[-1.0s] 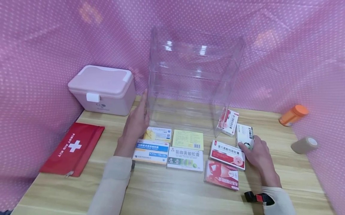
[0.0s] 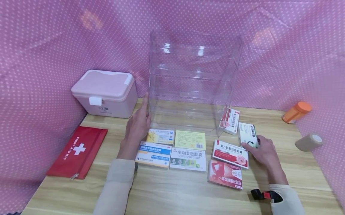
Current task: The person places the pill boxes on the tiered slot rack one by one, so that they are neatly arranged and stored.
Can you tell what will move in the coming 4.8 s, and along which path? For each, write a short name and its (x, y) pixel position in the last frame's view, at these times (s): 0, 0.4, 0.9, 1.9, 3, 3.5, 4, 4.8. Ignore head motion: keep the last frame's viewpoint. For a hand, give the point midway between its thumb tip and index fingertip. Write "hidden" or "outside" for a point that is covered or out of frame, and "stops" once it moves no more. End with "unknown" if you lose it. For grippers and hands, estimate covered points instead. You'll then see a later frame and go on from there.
white and green pill box: (248, 135) (248, 136) (249, 135) (249, 135) (259, 129) (269, 120) (258, 100) (217, 38)
right hand: (248, 139) (249, 138) (250, 137) (252, 139) (266, 134) (278, 127) (270, 108) (230, 39)

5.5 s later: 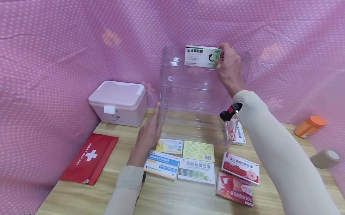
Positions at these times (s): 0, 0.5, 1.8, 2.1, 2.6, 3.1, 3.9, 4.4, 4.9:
white and green pill box: (203, 57) (188, 56) (183, 56) stops
right hand: (214, 55) (202, 54) (215, 59) (237, 74) (252, 116) (246, 138) (240, 142) (240, 140) (239, 138)

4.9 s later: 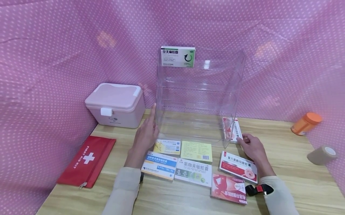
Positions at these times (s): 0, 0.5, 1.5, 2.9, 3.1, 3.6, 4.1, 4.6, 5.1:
white and red pill box: (232, 130) (232, 129) (234, 127) (258, 108) (262, 102) (253, 80) (227, 52) (216, 49) (216, 53)
right hand: (237, 136) (237, 136) (239, 131) (268, 117) (271, 113) (268, 90) (244, 51) (232, 40) (231, 44)

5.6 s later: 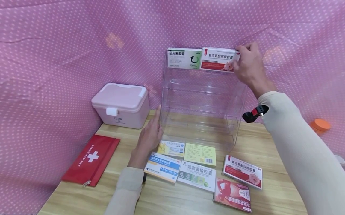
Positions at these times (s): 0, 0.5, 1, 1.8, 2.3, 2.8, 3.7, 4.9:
white and red pill box: (243, 172) (243, 172) (243, 172) (243, 172) (243, 172) (241, 172) (244, 165) (244, 165)
right hand: (233, 54) (235, 58) (247, 75) (251, 139) (251, 156) (246, 165) (250, 164) (251, 164)

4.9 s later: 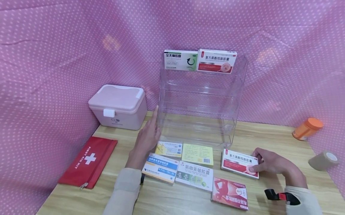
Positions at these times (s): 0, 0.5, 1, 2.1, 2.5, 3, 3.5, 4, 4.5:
white and red pill box: (240, 164) (237, 162) (236, 159) (224, 115) (221, 79) (209, 76) (189, 80) (180, 79) (180, 79)
right hand: (248, 163) (246, 159) (246, 153) (239, 115) (235, 80) (223, 71) (201, 76) (192, 75) (194, 78)

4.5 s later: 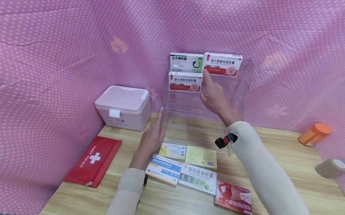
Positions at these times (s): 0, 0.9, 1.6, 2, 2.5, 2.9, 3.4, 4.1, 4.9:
pink-red pill box with a figure picture: (233, 198) (233, 198) (233, 198) (233, 198) (233, 198) (233, 198) (236, 190) stops
right hand: (199, 80) (238, 112) (252, 162) (248, 182) (242, 190) (240, 190) (243, 188) (242, 187) (239, 188)

